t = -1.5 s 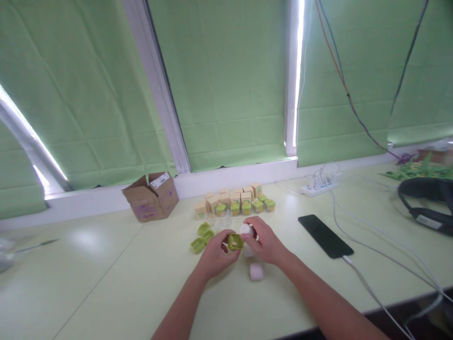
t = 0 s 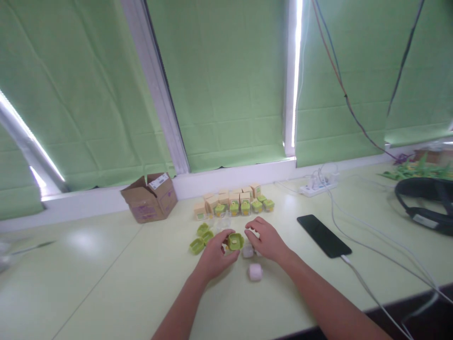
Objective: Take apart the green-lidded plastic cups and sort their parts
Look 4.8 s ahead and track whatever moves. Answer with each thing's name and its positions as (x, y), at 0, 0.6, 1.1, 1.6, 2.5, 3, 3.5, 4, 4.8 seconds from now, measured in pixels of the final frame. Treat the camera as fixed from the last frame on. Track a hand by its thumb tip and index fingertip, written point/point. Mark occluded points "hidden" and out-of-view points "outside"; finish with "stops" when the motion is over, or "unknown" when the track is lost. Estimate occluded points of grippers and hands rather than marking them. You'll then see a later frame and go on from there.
green plastic lid: (236, 242) (234, 244) (237, 247) (236, 246) (237, 245) (233, 246) (234, 250) (231, 251) (226, 253)
small gold metal fitting: hidden hidden hidden hidden (246, 241) (249, 232) (260, 227) (266, 234) hidden
left hand: (236, 251)/(235, 234) (238, 253)/(238, 237) (240, 258)/(241, 239) (238, 257)/(242, 240) (237, 256)/(238, 240) (232, 257)/(233, 243) (232, 261)/(233, 250) (230, 261)/(231, 251) (226, 262)/(228, 250)
right hand: (248, 232)/(246, 230) (241, 247)/(242, 251) (242, 251)/(243, 253) (245, 250)/(245, 252) (250, 245)/(249, 245) (256, 232)/(255, 235) (265, 224)/(264, 230) (269, 232)/(271, 238) (270, 240)/(269, 241)

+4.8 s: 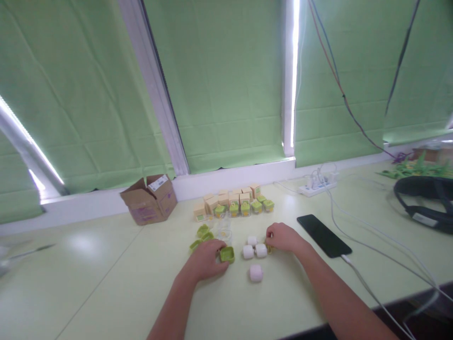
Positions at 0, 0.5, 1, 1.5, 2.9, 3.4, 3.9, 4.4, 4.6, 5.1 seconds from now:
green plastic lid: (245, 207) (245, 207) (245, 207) (245, 207) (241, 212) (235, 238) (234, 241) (236, 244) stops
clear plastic cup: (245, 213) (245, 213) (245, 213) (245, 213) (240, 219) (233, 246) (228, 246) stops
left hand: (226, 263)/(228, 251) (227, 248)/(220, 249) (229, 246)/(226, 252) (229, 247)/(226, 254) (228, 248)/(226, 254) (233, 251)/(230, 229) (234, 253)/(233, 234) (235, 257)/(235, 237) stops
right hand: (270, 241)/(269, 241) (264, 230)/(267, 234) (248, 222)/(248, 210) (247, 219)/(248, 210) (241, 222)/(240, 213) (239, 248)/(231, 229) (238, 242)/(234, 239) (239, 239)/(237, 242) stops

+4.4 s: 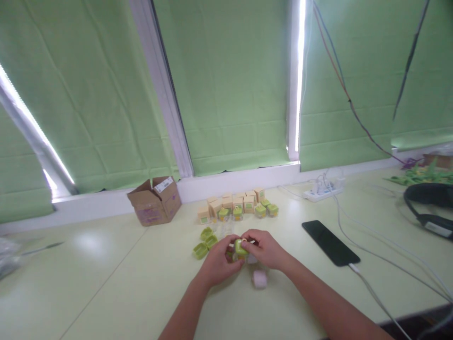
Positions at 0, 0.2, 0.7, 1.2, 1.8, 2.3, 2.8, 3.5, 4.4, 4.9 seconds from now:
green plastic lid: (241, 247) (240, 248) (239, 248) (241, 243) (246, 233) (247, 233) (246, 236) (250, 250) (236, 255) (236, 245)
clear plastic cup: (234, 252) (233, 251) (232, 251) (231, 251) (230, 255) (228, 250) (227, 247) hidden hidden hidden
pale pink cylinder insert: hidden hidden hidden hidden (243, 241) (243, 241) (243, 243) (246, 258) (240, 250) (242, 244)
left hand: (240, 261)/(240, 240) (239, 261)/(240, 240) (237, 262)/(239, 240) (237, 260)/(236, 241) (234, 263)/(235, 244) (231, 259)/(230, 242) (232, 255)/(227, 236) (238, 259)/(249, 241) (242, 261)/(241, 252) (237, 251)/(240, 238)
right hand: (244, 243)/(242, 246) (244, 243)/(241, 246) (243, 245)/(239, 247) (246, 239)/(241, 240) (252, 228)/(250, 231) (253, 227)/(251, 231) (252, 229)/(251, 234) (247, 239)/(246, 245) (241, 255)/(239, 247) (242, 254)/(237, 239)

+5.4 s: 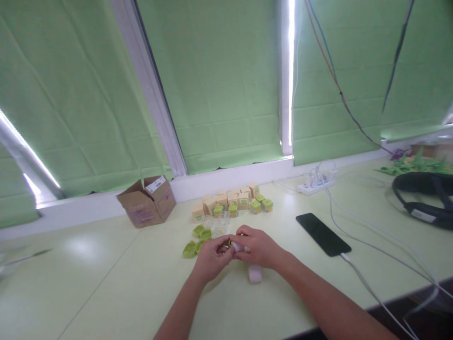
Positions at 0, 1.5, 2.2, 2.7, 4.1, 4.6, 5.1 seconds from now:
pale pink cylinder insert: (238, 246) (239, 239) (243, 226) (258, 224) hidden hidden hidden
left hand: (232, 250)/(238, 240) (236, 251)/(236, 234) (235, 249)/(232, 235) (233, 252)/(233, 238) (237, 257)/(235, 239) (237, 256)/(239, 238) (240, 258)/(240, 239)
right hand: (235, 256)/(230, 243) (239, 245)/(234, 236) (244, 231)/(240, 223) (256, 227)/(256, 222) (243, 240)/(243, 244) (239, 251)/(240, 251) (242, 250)/(245, 254)

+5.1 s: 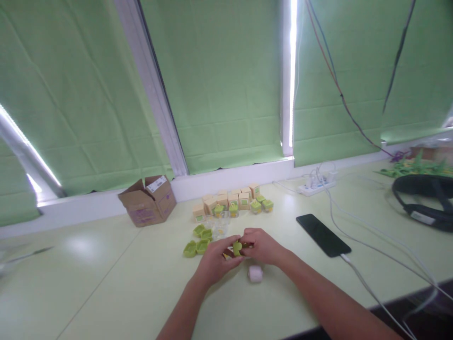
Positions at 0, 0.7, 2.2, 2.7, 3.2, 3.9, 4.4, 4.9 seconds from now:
small gold metal fitting: hidden hidden (243, 242) (256, 232) (268, 240) hidden hidden hidden
left hand: (241, 258)/(240, 239) (241, 259)/(240, 240) (238, 256)/(240, 244) (233, 261)/(233, 247) (233, 264)/(233, 251) (235, 262)/(234, 245) (236, 260)/(234, 250) (237, 259)/(235, 250)
right hand: (242, 250)/(245, 254) (242, 250)/(245, 255) (247, 244)/(247, 246) (260, 228)/(260, 234) (274, 238)/(273, 242) (270, 236)/(272, 240) (262, 227)/(265, 233) (249, 229)/(250, 229)

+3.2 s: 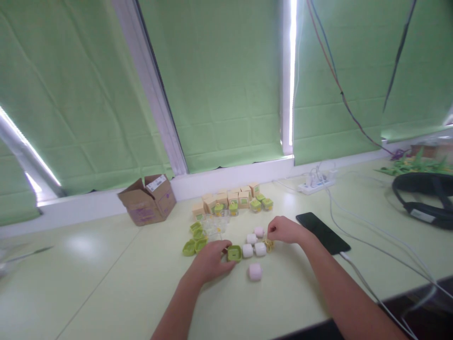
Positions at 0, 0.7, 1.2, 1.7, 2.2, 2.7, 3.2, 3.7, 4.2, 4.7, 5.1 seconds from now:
green plastic lid: (233, 206) (233, 206) (233, 206) (233, 206) (233, 206) (231, 210) (228, 210) (230, 212) (235, 221) (235, 242) (235, 243)
clear plastic cup: (233, 212) (233, 212) (233, 212) (233, 212) (233, 212) (230, 217) (228, 217) (229, 218) (231, 226) (230, 251) (230, 253)
left hand: (232, 262)/(233, 249) (234, 260)/(234, 244) (236, 258)/(234, 248) (236, 257)/(235, 248) (240, 259)/(235, 251) (238, 258)/(235, 248) (238, 258)/(234, 249) (237, 257)/(234, 250) (235, 250)/(231, 246) (239, 253)/(238, 232) (239, 256)/(239, 235)
right hand: (273, 236)/(273, 240) (269, 234)/(272, 239) (262, 226)/(265, 232) (249, 227)/(250, 228) (237, 219)/(237, 206) (232, 217)/(235, 208) (231, 216)/(231, 206) (231, 218)/(233, 211) (239, 228)/(236, 218) (243, 251)/(235, 238) (239, 241)/(241, 244)

